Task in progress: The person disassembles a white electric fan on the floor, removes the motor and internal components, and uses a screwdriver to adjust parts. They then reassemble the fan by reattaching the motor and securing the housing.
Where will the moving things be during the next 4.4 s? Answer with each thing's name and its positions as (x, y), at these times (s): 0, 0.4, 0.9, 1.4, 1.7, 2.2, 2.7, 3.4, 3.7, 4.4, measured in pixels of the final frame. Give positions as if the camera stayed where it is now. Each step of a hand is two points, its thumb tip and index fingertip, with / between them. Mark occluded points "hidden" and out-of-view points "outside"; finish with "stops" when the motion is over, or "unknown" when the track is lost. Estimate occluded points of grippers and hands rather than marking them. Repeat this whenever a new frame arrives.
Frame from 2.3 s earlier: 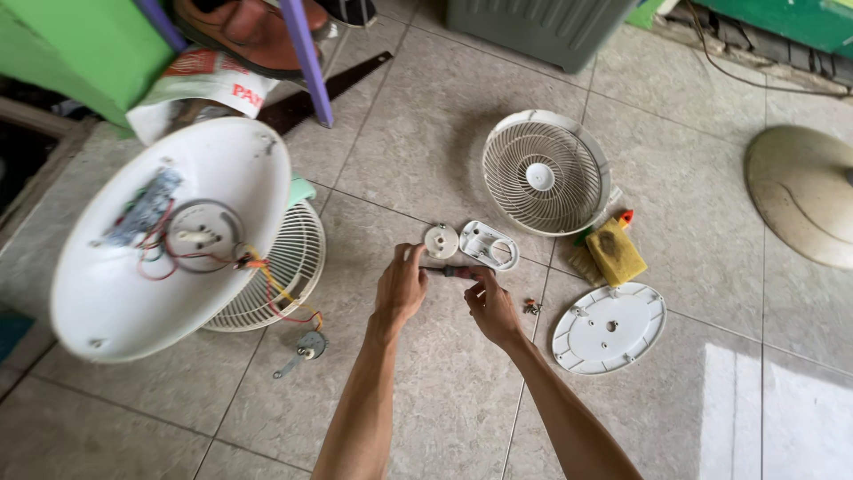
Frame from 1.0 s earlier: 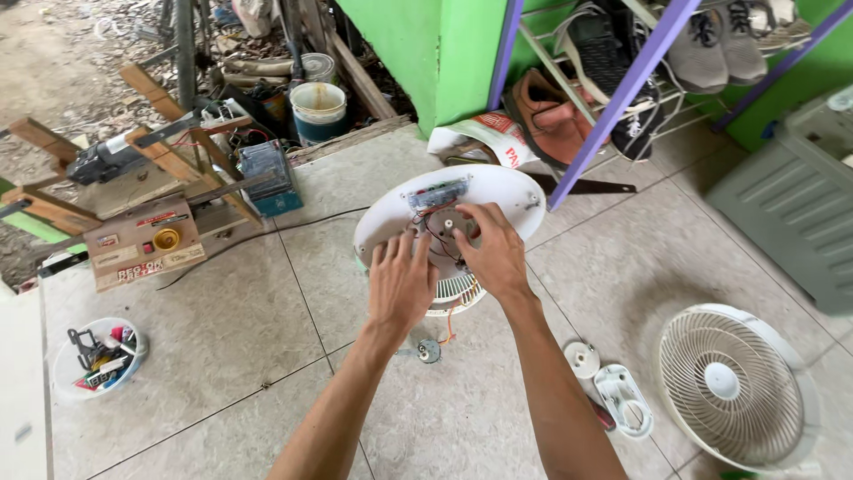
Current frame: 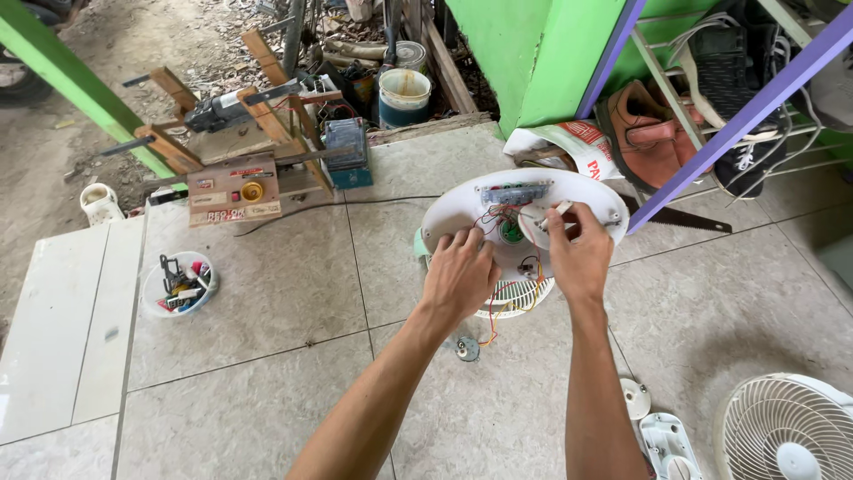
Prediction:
white perforated plastic disc with shaft: (541, 223) (578, 228) (480, 258) (374, 277) (338, 306) (320, 330) (316, 338) (325, 324) stops
left hand: (494, 264)/(485, 253) (491, 262)/(492, 243) (446, 269)/(448, 239) (317, 296)/(316, 274) (262, 356)/(261, 334) (261, 402)/(262, 362) (266, 377)/(264, 350) (402, 256)/(409, 246) (443, 241)/(447, 234) (452, 237)/(416, 204)
right hand: (549, 211)/(554, 211) (586, 222)/(594, 214) (482, 249)/(462, 240) (359, 283)/(358, 284) (317, 308)/(318, 308) (295, 333)/(294, 324) (301, 340)/(296, 314) (443, 282)/(443, 277) (554, 252)/(561, 260) (560, 236)/(583, 227)

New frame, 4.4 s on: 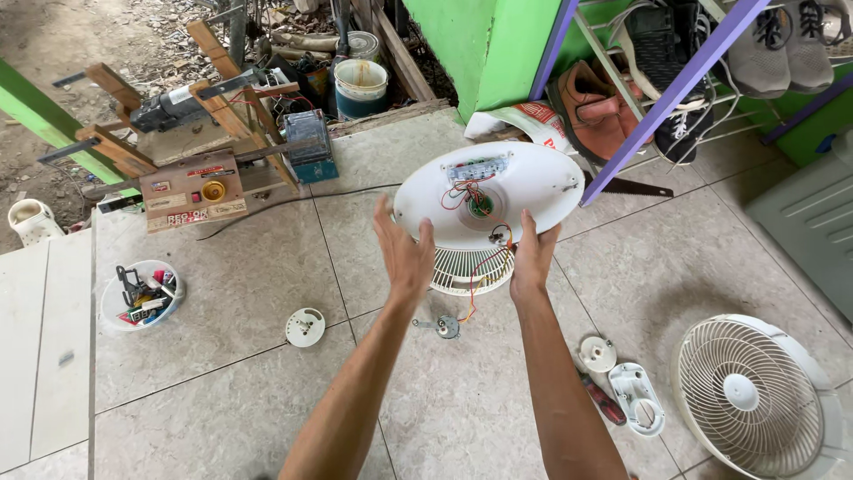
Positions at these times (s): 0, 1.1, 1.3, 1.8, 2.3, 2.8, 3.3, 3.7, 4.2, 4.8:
white electric fan body with oval base: (486, 197) (502, 209) (499, 208) (497, 209) (504, 213) (508, 211) (501, 208) (491, 208) stops
blue circuit board with wires: (476, 169) (482, 173) (478, 175) (497, 190) (493, 216) (488, 212) (482, 208) (487, 212) (493, 218) (501, 225)
left hand: (430, 222)/(391, 194) (416, 177)/(416, 170) (415, 169)/(415, 164) (412, 169)/(416, 167) (415, 171)/(419, 166) (414, 170)/(418, 166) (407, 163)/(399, 129) (462, 181)/(467, 172) (495, 205)/(497, 205) (538, 249)/(546, 257)
right hand: (526, 211)/(545, 202) (482, 177)/(503, 171) (472, 168)/(501, 172) (496, 165)/(519, 164) (501, 193)/(512, 180) (458, 202)/(463, 189) (465, 180)/(467, 178) (491, 201)/(488, 191) (501, 219)/(504, 214) (551, 274)/(557, 262)

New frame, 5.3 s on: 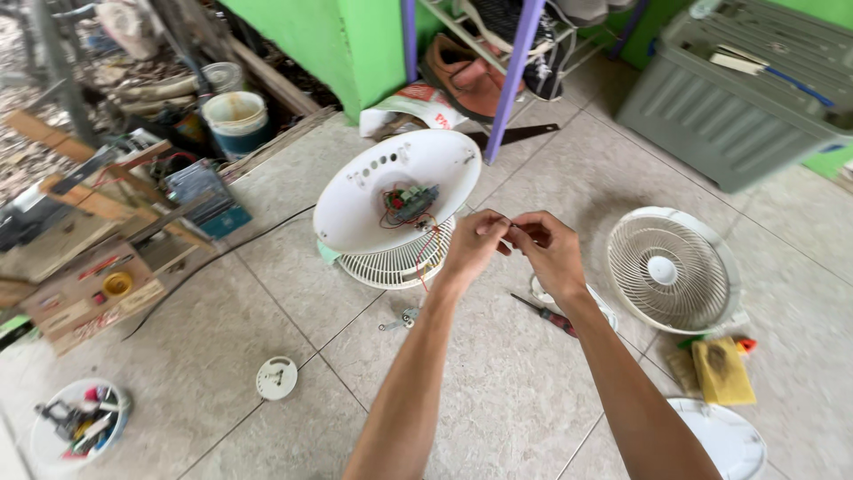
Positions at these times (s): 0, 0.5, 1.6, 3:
left hand: (508, 219)/(515, 227) (510, 251)/(508, 256) (477, 271)/(472, 268) (231, 437)/(229, 435)
right hand: (512, 230)/(513, 224) (515, 251)/(511, 246) (480, 266)/(478, 261) (262, 407)/(250, 381)

